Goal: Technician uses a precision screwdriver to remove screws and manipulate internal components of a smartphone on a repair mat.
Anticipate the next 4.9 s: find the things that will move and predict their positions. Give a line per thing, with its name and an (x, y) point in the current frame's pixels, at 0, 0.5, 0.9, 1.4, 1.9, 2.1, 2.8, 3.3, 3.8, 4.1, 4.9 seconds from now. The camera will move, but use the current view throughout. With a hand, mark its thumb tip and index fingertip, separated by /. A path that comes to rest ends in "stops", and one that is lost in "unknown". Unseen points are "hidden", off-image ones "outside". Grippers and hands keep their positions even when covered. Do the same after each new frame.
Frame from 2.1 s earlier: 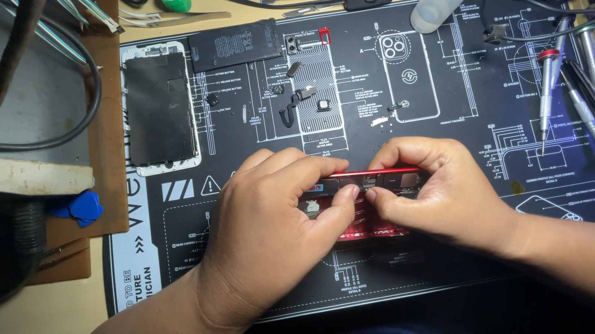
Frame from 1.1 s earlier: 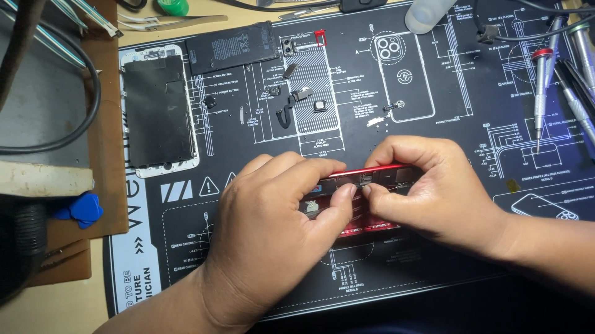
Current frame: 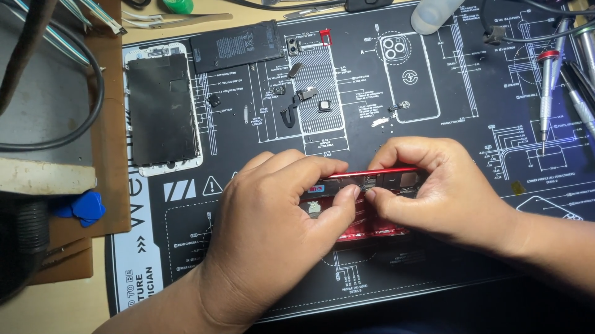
left hand: (346, 190)/(343, 169) (347, 190)/(341, 171) (347, 190)/(347, 174) (348, 188)/(345, 176) (350, 189)/(349, 178) (351, 189)/(350, 178) (348, 187)/(345, 171) (349, 184)/(348, 173) (351, 183)/(349, 176) (355, 191)/(345, 185) (362, 197)/(347, 185)

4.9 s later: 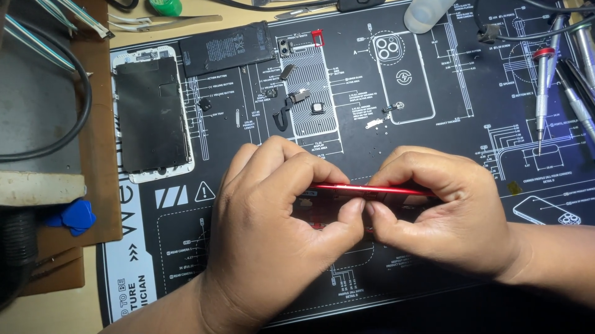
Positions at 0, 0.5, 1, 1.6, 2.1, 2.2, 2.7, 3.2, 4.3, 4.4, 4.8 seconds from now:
red smartphone housing: (365, 206) (367, 206) (364, 202) (361, 205) (362, 205) (366, 206) (385, 204) (386, 211) (391, 215) (391, 214) (394, 210)
left hand: (355, 203)/(339, 191) (356, 195)/(341, 186) (346, 194)/(347, 175) (346, 193)/(342, 172) (343, 186)/(344, 179) (353, 194)/(346, 208) (379, 204)/(374, 204) (380, 222)/(373, 209) (382, 218)/(381, 211) (380, 219)/(378, 211) (380, 222)/(386, 205)
right hand: (364, 207)/(370, 202) (369, 200)/(375, 199) (372, 193)/(377, 192) (369, 196)/(378, 194) (367, 191)/(377, 191) (373, 192)/(381, 190) (385, 198)/(396, 198) (385, 205)/(394, 200) (388, 209)/(399, 207) stops

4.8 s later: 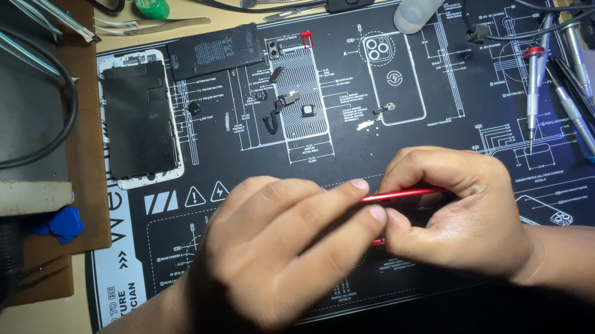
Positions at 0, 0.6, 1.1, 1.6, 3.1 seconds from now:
red smartphone housing: (384, 216) (362, 216) (357, 210) (359, 212) (350, 207)
left hand: (367, 231)/(374, 213) (350, 206)/(335, 189) (343, 203)/(329, 187) (345, 207)/(329, 191) (334, 195)/(323, 176)
right hand: (378, 212)/(392, 212) (365, 208)/(374, 205) (357, 204)/(364, 201) (358, 205)/(365, 204) (355, 194)/(353, 194)

